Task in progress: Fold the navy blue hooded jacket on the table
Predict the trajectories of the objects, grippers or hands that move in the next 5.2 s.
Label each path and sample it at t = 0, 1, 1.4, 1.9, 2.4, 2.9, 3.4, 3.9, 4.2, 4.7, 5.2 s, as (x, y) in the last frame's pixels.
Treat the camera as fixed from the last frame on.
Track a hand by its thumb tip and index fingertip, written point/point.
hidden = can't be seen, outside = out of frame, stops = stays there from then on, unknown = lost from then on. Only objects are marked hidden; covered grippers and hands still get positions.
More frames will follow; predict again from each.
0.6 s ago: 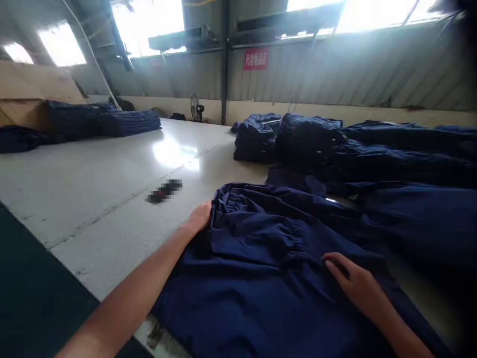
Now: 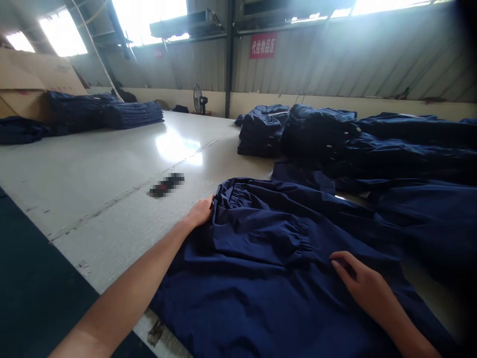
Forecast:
navy blue hooded jacket: (282, 268) (282, 274) (278, 275) (282, 273) (279, 278) (275, 279) (275, 276) (277, 279) (275, 275) stops
left hand: (215, 205)/(216, 204) (247, 233)/(257, 216) (241, 210)/(244, 213) (244, 190)/(237, 185) (229, 191)/(226, 187) (225, 195)/(217, 193) (236, 189)/(233, 190) (237, 196)/(232, 193) (238, 198)/(235, 195) (233, 190)/(228, 190) (229, 192)/(223, 191)
right hand: (332, 262)/(331, 261) (336, 263)/(330, 261) (353, 257)/(345, 251) (371, 233)/(366, 219) (374, 231)/(371, 226) (360, 232)/(366, 230) (352, 239)/(366, 227) (370, 246)/(384, 228) (366, 245)/(380, 231) (358, 243)/(370, 228) (347, 242)/(357, 231)

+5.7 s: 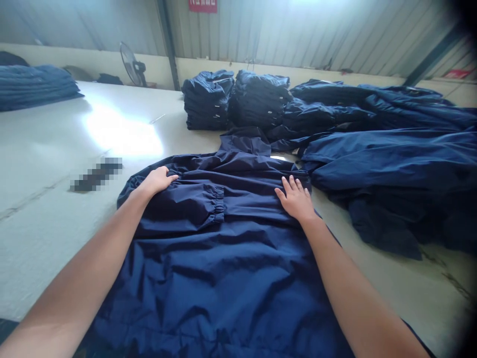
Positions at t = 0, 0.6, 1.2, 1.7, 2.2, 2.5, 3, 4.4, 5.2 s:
left hand: (178, 176)/(170, 176) (191, 179)/(195, 177) (191, 181)/(195, 180) (187, 181)/(187, 186) (183, 169)/(177, 179) (183, 169)/(181, 175) (179, 160)/(178, 158) (160, 194)/(168, 191) (192, 173)/(185, 167)
right hand: (276, 188)/(284, 178) (275, 188)/(280, 175) (267, 190)/(270, 180) (215, 197)/(218, 192) (241, 178)/(247, 174) (286, 175)/(286, 165) (294, 188)/(298, 180) (286, 193)/(292, 184) (287, 192)/(292, 185)

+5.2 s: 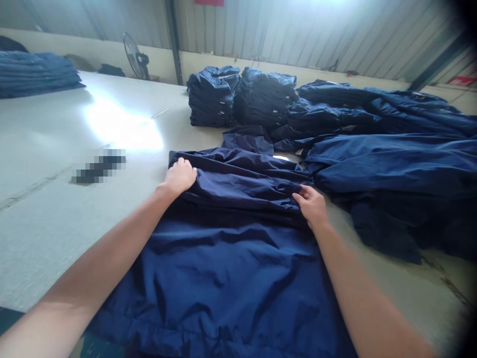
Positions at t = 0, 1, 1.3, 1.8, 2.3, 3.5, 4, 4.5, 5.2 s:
left hand: (196, 170)/(189, 164) (207, 179)/(201, 166) (216, 185)/(218, 171) (209, 181)/(206, 167) (211, 174)/(214, 172) (209, 179)/(203, 166) (208, 179)/(203, 166) (220, 174)/(218, 165) (219, 174)/(217, 164)
right hand: (291, 192)/(296, 186) (297, 193)/(299, 186) (274, 195)/(276, 179) (266, 204)/(274, 183) (266, 189)/(268, 180) (245, 202)/(253, 180) (249, 200)/(256, 180) (260, 190)/(264, 176) (259, 190)/(264, 178)

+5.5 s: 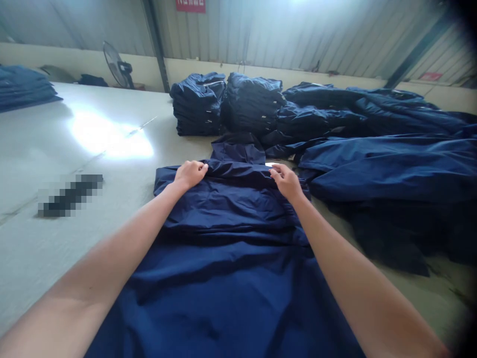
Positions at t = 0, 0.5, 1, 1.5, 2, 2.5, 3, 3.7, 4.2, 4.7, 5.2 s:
navy blue hooded jacket: (224, 246) (228, 240) (227, 243) (228, 245) (227, 261) (223, 260) (224, 245) (226, 246) (226, 245) (225, 246) (224, 249)
left hand: (207, 166)/(206, 173) (212, 136)/(215, 136) (220, 151)/(221, 149) (221, 127)/(223, 131) (230, 151)/(239, 151) (217, 184)/(216, 194) (210, 190)/(207, 188) (216, 186)/(225, 178) (221, 200)/(230, 191) (219, 194)/(224, 190) (221, 187)/(225, 184)
right hand: (271, 171)/(270, 167) (264, 143)/(261, 142) (254, 157)/(252, 155) (262, 145)/(263, 140) (278, 173)/(276, 172) (257, 195)/(255, 178) (264, 199)/(261, 185) (264, 195)/(252, 184) (263, 206)/(251, 192) (276, 190)/(272, 187) (279, 188)/(275, 188)

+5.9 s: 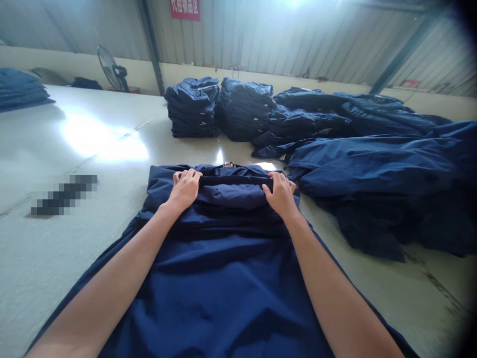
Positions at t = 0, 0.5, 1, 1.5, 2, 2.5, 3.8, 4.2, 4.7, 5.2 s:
left hand: (197, 183)/(204, 178) (219, 189)/(220, 187) (224, 202)/(216, 179) (220, 212)/(216, 176) (218, 216)/(214, 180) (222, 208)/(220, 184) (220, 217)/(214, 184) (216, 188)/(213, 175) (219, 199)/(206, 178) (210, 188)/(212, 181)
right hand: (266, 184)/(267, 176) (263, 183)/(259, 187) (251, 193)/(253, 182) (244, 201)/(251, 209) (246, 205)/(245, 206) (250, 214)/(255, 216) (254, 187)/(263, 180) (250, 187)/(251, 183) (240, 195)/(249, 183) (253, 190)/(253, 197)

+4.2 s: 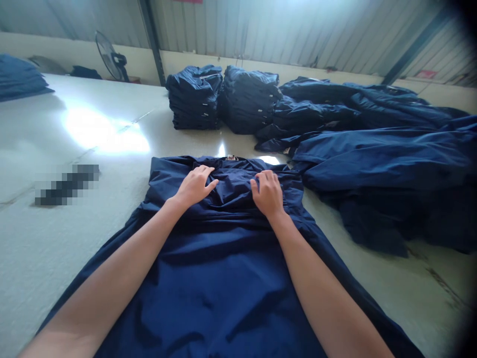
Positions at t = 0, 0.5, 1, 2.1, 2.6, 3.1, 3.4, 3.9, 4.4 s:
navy blue hooded jacket: (221, 237) (221, 235) (220, 235) (222, 236) (224, 235) (220, 219) (220, 210) (215, 215) (215, 215)
left hand: (219, 180)/(215, 168) (221, 192)/(208, 170) (213, 180)/(214, 173) (220, 203)/(215, 175) (213, 186)/(206, 171) (208, 177)/(202, 164) (206, 170)/(201, 160) (205, 215)/(214, 196) (192, 247)/(203, 221)
right hand: (253, 179)/(254, 176) (242, 188)/(252, 176) (255, 183)/(255, 190) (249, 186)/(258, 173) (247, 187)/(260, 176) (241, 178)/(252, 168) (240, 172)/(247, 164) (238, 209)/(234, 189) (239, 244)/(232, 221)

